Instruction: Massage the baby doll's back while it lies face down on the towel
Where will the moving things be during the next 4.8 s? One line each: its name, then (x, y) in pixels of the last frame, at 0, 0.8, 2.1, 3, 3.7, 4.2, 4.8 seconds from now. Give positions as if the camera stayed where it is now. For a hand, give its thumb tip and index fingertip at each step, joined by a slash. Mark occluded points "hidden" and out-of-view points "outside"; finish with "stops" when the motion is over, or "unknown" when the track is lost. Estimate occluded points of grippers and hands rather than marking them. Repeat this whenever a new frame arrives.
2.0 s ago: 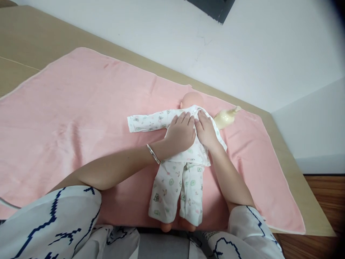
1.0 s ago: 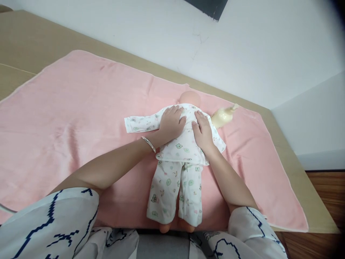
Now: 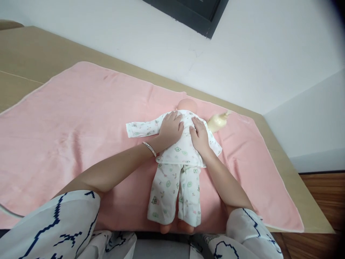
left hand: (181, 122)/(183, 116) (182, 124)/(182, 115) (183, 124)/(184, 121) (184, 126)/(184, 117) (181, 125)/(183, 119) (181, 126)/(183, 120) (195, 145)/(201, 135)
right hand: (191, 127)/(190, 118) (187, 129)/(187, 120) (188, 130)/(186, 122) (189, 129)/(186, 120) (188, 129)/(186, 119) (188, 129)/(186, 118) (200, 144)/(199, 125)

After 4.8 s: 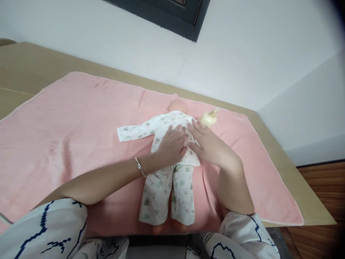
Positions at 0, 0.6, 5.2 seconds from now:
left hand: (185, 144)/(191, 134) (201, 107)/(206, 109) unknown
right hand: (187, 143)/(186, 125) (214, 115)/(213, 103) unknown

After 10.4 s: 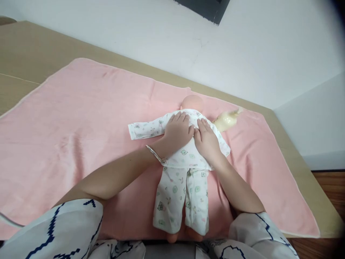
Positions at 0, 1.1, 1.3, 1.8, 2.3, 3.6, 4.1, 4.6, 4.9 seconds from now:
right hand: (196, 130)/(197, 120) (198, 127)/(198, 121) (197, 130)/(197, 129) (198, 127)/(199, 123) (197, 131)/(196, 124) (197, 128)/(195, 118) stops

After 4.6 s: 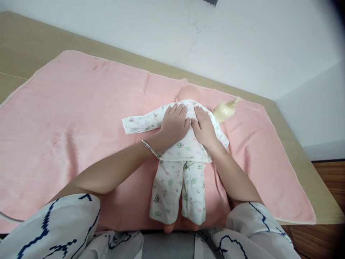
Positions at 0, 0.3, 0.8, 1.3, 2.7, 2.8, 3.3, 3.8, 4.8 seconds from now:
left hand: (187, 118)/(187, 108) (187, 118)/(187, 107) (187, 118)/(187, 108) (187, 118)/(187, 108) (189, 119)/(187, 111) (190, 119)/(188, 112) (186, 119)/(187, 113) stops
right hand: (192, 119)/(193, 108) (192, 119)/(193, 108) (192, 119)/(193, 108) (192, 119)/(192, 108) (193, 119)/(193, 108) (193, 119)/(194, 109) (193, 127)/(192, 118) (193, 120)/(191, 111) (193, 118)/(190, 111)

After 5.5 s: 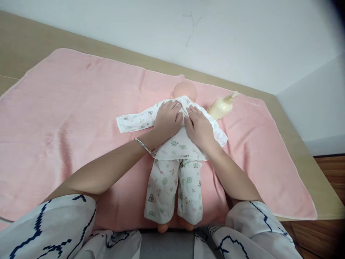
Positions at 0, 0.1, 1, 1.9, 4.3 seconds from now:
left hand: (179, 112)/(183, 109) (179, 112)/(183, 106) (176, 113)/(179, 105) (188, 107)/(194, 100) (203, 118)/(235, 123)
right hand: (186, 118)/(184, 109) (187, 116)/(187, 105) (186, 120)/(183, 106) (214, 106)/(208, 92) (190, 159)/(185, 125)

